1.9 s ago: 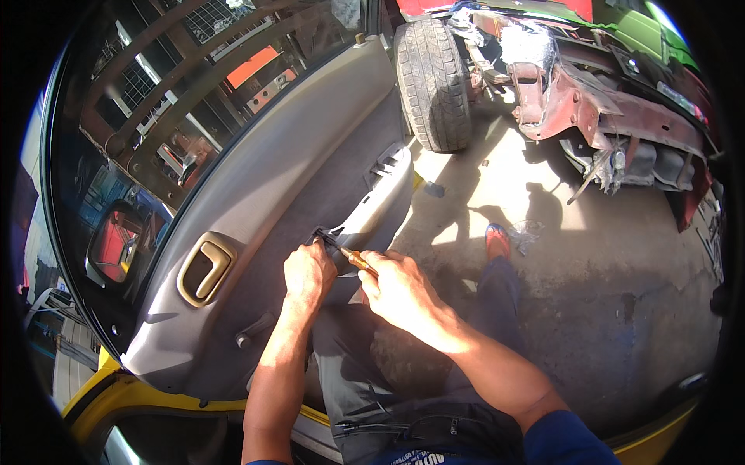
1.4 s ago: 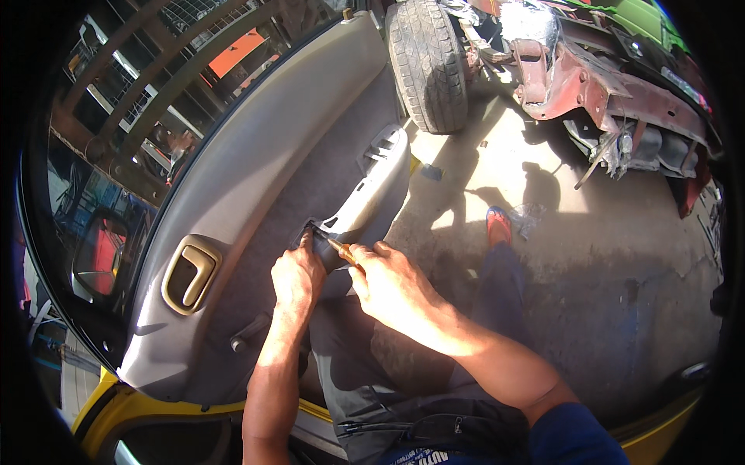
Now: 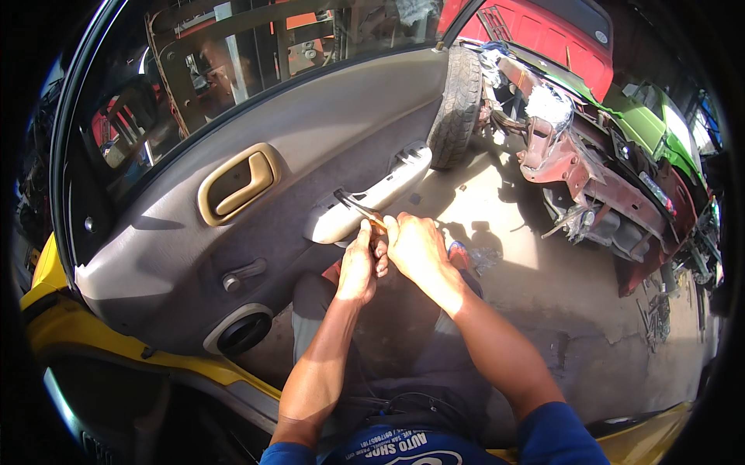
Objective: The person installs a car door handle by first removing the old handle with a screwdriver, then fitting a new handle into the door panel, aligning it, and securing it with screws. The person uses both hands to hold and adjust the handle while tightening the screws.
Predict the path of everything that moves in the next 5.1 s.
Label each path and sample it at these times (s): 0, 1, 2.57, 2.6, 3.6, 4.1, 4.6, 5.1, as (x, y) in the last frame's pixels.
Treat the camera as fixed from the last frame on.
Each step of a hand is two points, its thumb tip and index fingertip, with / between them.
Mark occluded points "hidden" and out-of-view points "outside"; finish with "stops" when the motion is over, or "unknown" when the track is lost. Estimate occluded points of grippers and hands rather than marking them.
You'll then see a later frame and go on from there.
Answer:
orange-handled screwdriver: (375, 219) (368, 216) (382, 213) (382, 214) (386, 208) (379, 207) (376, 208) (385, 207)
left hand: (366, 223)/(379, 235) (344, 235)/(330, 203) (369, 200)/(379, 213) (369, 200)/(379, 212) (371, 202)/(381, 214) (370, 197)/(383, 205) (369, 200)/(385, 204) (367, 200)/(378, 203)
right hand: (386, 224)/(398, 233) (380, 224)/(387, 221) (406, 236)/(401, 212) (406, 238)/(398, 213) (397, 212)/(405, 221) (389, 225)/(394, 208) (386, 229)/(393, 210) (388, 217)/(398, 215)

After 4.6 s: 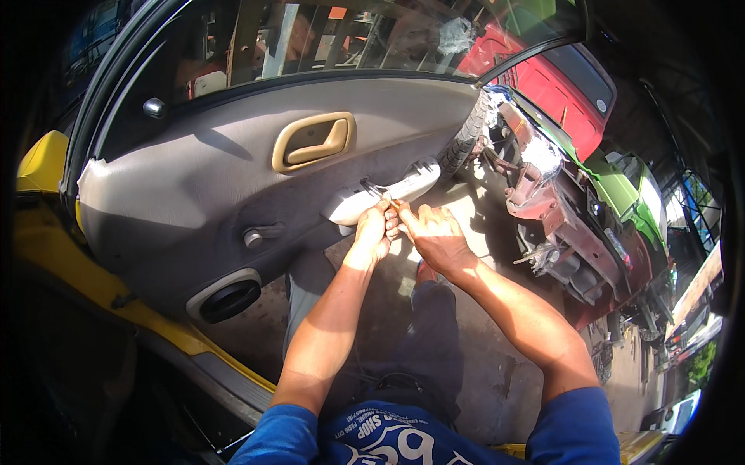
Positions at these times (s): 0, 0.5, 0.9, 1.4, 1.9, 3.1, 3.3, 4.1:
left hand: (385, 196)/(400, 202) (383, 195)/(393, 200) (382, 192)/(390, 200) (388, 198)/(398, 206) (384, 192)/(392, 205) (381, 191)/(393, 204) (379, 190)/(395, 201) (378, 191)/(384, 198)
right hand: (404, 223)/(413, 208) (406, 213)/(410, 215) (406, 219)/(411, 201) (408, 225)/(405, 208) (402, 231)/(403, 209) (402, 229)/(410, 207) (403, 210)/(407, 222) (407, 208)/(412, 216)

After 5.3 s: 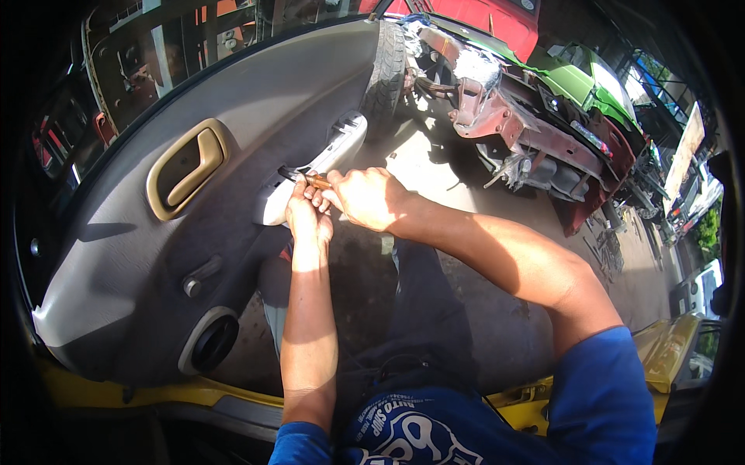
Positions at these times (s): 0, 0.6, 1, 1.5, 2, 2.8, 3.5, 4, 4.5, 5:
orange-handled screwdriver: (317, 180) (319, 181) (315, 179) (331, 179) (412, 222) (414, 221) (397, 169) (373, 152) (363, 143) (364, 139)
left hand: (296, 175)/(311, 174) (299, 174)/(318, 174) (297, 172)/(311, 175) (303, 216)/(317, 215) (336, 191)/(347, 189) (357, 175)/(366, 173) (351, 145)/(345, 142) (354, 145)/(360, 148) stops
right hand: (334, 192)/(335, 178) (330, 191)/(335, 198) (331, 193)/(338, 186) (346, 178)/(351, 189) (430, 232)/(427, 225) (422, 234)/(421, 221) (408, 185)/(401, 174) (388, 166)/(382, 158) (378, 160)/(374, 154) (376, 156)/(372, 148)

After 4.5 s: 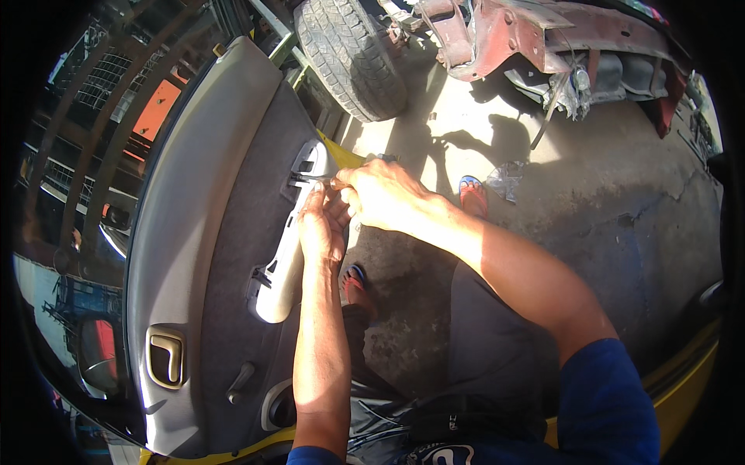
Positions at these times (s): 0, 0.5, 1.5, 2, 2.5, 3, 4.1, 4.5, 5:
orange-handled screwdriver: (331, 181) (327, 178) (340, 168) (338, 165) (335, 161) (333, 168) (335, 163) (338, 157) (344, 164)
left hand: (318, 186)/(330, 182) (318, 187)/(331, 180) (331, 224)/(303, 226) stops
right hand: (353, 198)/(350, 187) (348, 194)/(342, 184) (352, 164)/(357, 152) (355, 164)/(358, 149) (355, 164)/(354, 147) (366, 172)/(355, 157) (352, 167)/(365, 155) (353, 152)/(363, 140) (355, 160)/(369, 158)

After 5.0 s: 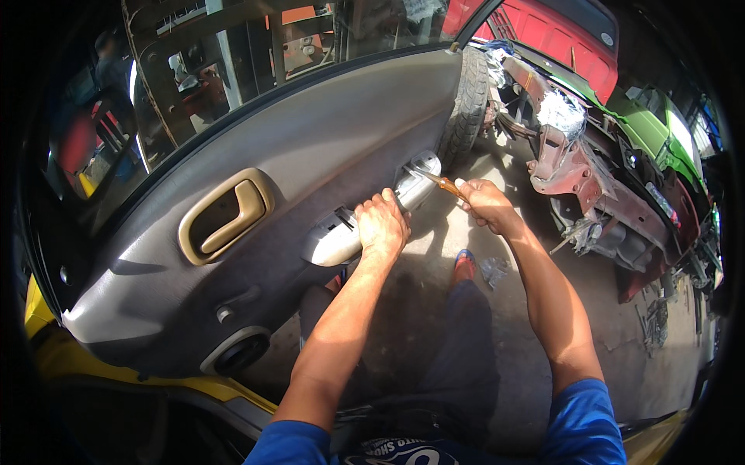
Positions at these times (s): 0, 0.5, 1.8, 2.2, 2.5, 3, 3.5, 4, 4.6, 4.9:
orange-handled screwdriver: (446, 185) (440, 184) hidden (442, 180) (439, 173) (440, 170) (438, 176) (433, 183) (432, 179) (428, 174)
left hand: (406, 215)/(385, 203) (407, 216)/(386, 202) (262, 412)/(243, 400) (269, 445)/(260, 437) (266, 423)/(260, 413) (278, 412)/(273, 405) (426, 190)/(428, 165) (422, 177)/(420, 170) (416, 170)/(413, 159) (415, 171)/(407, 157)

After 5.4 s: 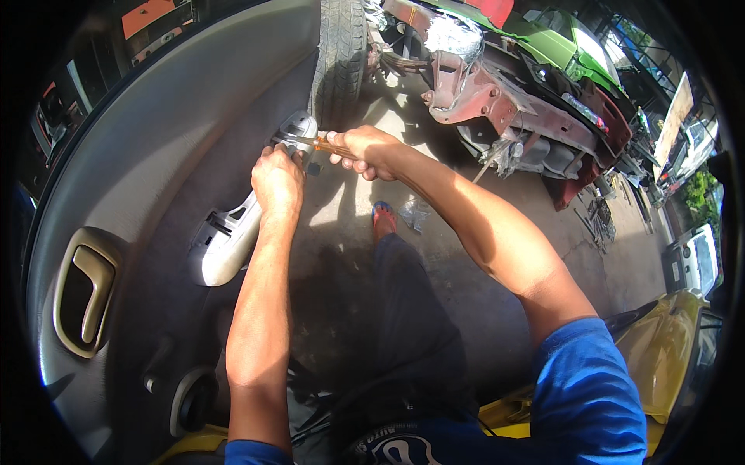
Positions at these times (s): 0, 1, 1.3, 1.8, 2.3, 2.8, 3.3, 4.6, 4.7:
orange-handled screwdriver: (322, 144) (324, 143) (325, 142) (322, 141) (319, 138) (306, 135) (324, 135) (324, 110) (324, 109)
left hand: (298, 155)/(284, 156) (308, 157)/(289, 135) (311, 155)/(292, 136) (309, 156)/(292, 135) (310, 144)/(296, 132) (290, 141)/(278, 129) (304, 141)/(284, 128) unknown
right hand: (327, 143)/(337, 156) (326, 136)/(339, 160) (328, 147)/(346, 142) (320, 137)/(341, 143) (341, 155)/(340, 134) (324, 150)/(325, 140) (342, 150)/(346, 136) unknown

